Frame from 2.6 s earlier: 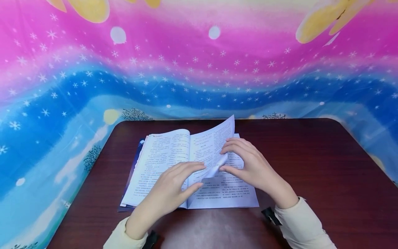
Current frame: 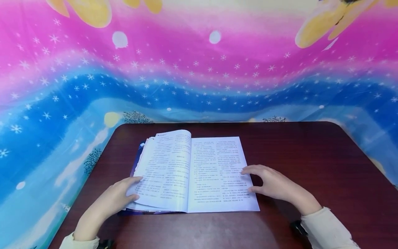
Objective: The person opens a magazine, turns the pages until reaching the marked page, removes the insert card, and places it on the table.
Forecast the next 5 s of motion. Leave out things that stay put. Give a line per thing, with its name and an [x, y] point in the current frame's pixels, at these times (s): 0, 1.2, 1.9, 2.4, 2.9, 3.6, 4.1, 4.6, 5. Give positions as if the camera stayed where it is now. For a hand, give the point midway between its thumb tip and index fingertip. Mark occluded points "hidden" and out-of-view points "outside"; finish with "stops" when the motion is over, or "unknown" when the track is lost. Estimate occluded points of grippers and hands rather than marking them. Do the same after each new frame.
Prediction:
left hand: [141, 188] [142, 187] [177, 184] [216, 185] [228, 175] [209, 169] [176, 167] [152, 176] [142, 186]
right hand: [248, 183] [249, 193] [247, 186] [238, 175] [229, 170] [235, 168] [246, 176] [249, 181] [251, 188]

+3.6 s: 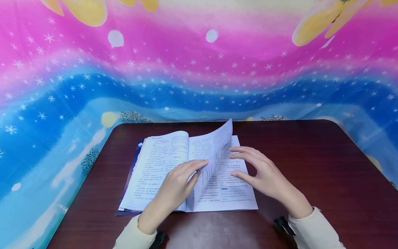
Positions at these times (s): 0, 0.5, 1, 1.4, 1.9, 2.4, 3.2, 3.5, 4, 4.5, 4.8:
left hand: [207, 169] [174, 167] [150, 176] [140, 186] [136, 198] [136, 201] [151, 195] [172, 189] [208, 186] [228, 182] [225, 177]
right hand: [233, 167] [244, 175] [248, 180] [249, 187] [253, 194] [252, 195] [247, 189] [244, 185] [236, 178] [231, 173] [231, 170]

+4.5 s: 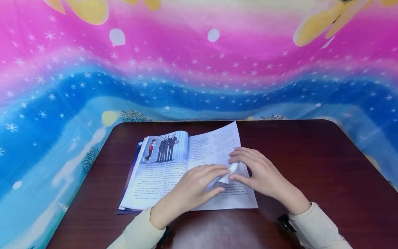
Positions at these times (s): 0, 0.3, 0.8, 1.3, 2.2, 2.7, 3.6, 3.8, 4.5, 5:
left hand: [229, 181] [226, 175] [202, 173] [169, 169] [139, 186] [136, 197] [138, 198] [146, 192] [201, 181] [220, 179]
right hand: [231, 172] [231, 168] [238, 171] [245, 187] [251, 199] unknown

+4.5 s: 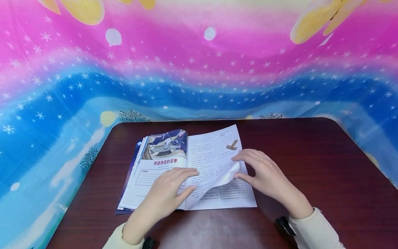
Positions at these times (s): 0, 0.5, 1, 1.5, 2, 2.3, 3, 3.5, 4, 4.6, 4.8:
left hand: [199, 181] [218, 179] [222, 180] [219, 177] [202, 170] [185, 170] [158, 174] [150, 182] [144, 187] [142, 193] [139, 192]
right hand: [236, 169] [230, 166] [229, 169] [231, 163] [235, 166] [239, 165] [248, 183] [249, 189] [251, 193] [250, 192] unknown

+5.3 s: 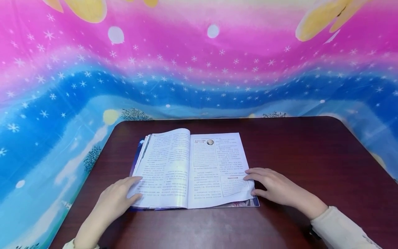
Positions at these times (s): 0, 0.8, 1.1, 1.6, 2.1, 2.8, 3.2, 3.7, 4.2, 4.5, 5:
left hand: [143, 188] [182, 171] [199, 171] [220, 173] [220, 172] [207, 165] [180, 161] [155, 169] [144, 181] [142, 191] [140, 194]
right hand: [250, 188] [240, 171] [236, 167] [227, 165] [228, 167] [235, 159] [239, 159] [253, 166] [260, 174] [258, 182] [251, 190]

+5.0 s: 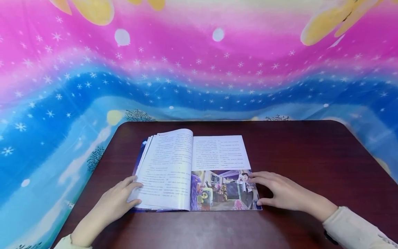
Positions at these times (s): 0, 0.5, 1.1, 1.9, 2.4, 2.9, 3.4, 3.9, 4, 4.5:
left hand: [142, 195] [142, 197] [142, 196] [165, 190] [190, 187] [218, 185] [227, 182] [221, 175] [217, 172] [176, 171]
right hand: [254, 193] [252, 195] [251, 192] [249, 182] [245, 177] [240, 174] [236, 175] [241, 166] [242, 165] [254, 167]

